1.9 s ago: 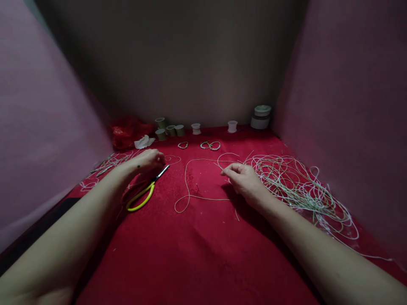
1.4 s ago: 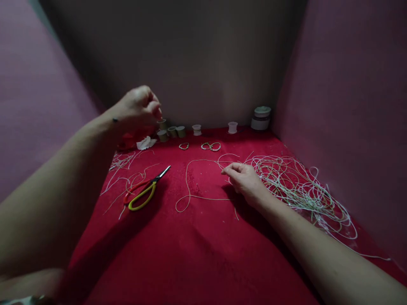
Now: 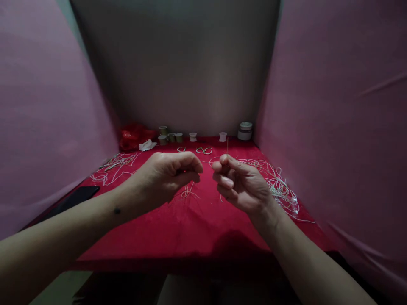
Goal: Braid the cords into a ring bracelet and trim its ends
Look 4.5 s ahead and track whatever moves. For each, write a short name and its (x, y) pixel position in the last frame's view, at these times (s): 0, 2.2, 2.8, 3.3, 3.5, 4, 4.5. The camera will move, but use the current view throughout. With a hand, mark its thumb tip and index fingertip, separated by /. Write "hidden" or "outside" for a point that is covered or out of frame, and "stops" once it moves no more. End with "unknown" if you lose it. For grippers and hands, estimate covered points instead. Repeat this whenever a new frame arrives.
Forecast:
thin beige cord: (189, 190) (189, 190) (204, 164) (198, 166) (197, 167) (200, 169) (202, 171)
left hand: (196, 175)/(201, 177) (161, 207)/(165, 213) (203, 163)/(206, 166) (198, 165)/(199, 169) (198, 165)/(198, 169) (202, 168)/(201, 171) (204, 170)/(202, 173)
right hand: (225, 159)/(223, 163) (259, 161)/(258, 164) (212, 169)/(210, 174) (202, 165)/(201, 169) (198, 166)/(199, 172) (199, 169)/(202, 176) (200, 172)/(203, 180)

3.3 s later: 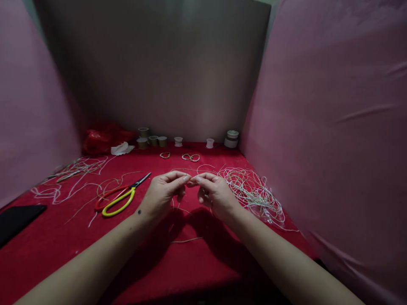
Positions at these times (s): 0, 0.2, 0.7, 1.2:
right hand: (195, 177)/(193, 181) (190, 178)/(190, 185) (190, 181)/(193, 189) (191, 185)/(194, 193)

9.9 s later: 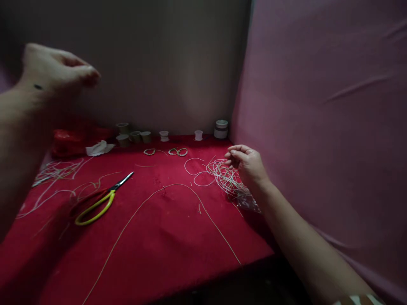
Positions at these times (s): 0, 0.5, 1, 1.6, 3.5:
tangled bundle of cords: (226, 176) (226, 176) (230, 175) (241, 171) (247, 137)
right hand: (230, 154)/(230, 153) (235, 171)/(241, 172) (241, 178)/(244, 180) (242, 120)/(241, 122) (248, 32)/(250, 31)

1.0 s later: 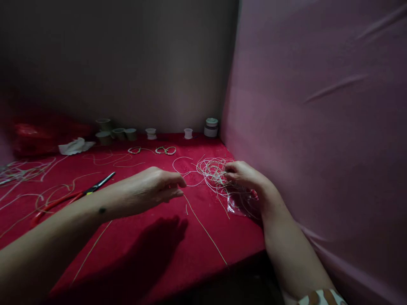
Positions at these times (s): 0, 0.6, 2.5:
tangled bundle of cords: (216, 174) (227, 170) (231, 135)
right hand: (227, 177)/(230, 178) (227, 117)/(226, 119) (230, 23)/(231, 21)

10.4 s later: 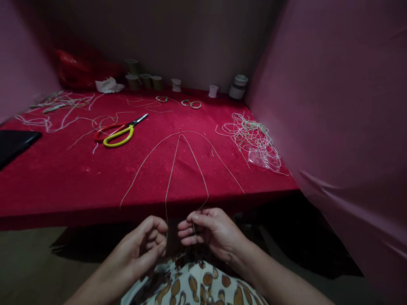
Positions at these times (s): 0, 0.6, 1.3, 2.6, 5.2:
left hand: (169, 240)/(166, 237) (182, 245)/(177, 240) (184, 230)/(182, 234) (176, 241)/(173, 252) (148, 90)/(154, 104)
right hand: (189, 215)/(187, 221) (186, 218)/(183, 221) (196, 218)/(193, 214) (204, 223)/(202, 226) unknown

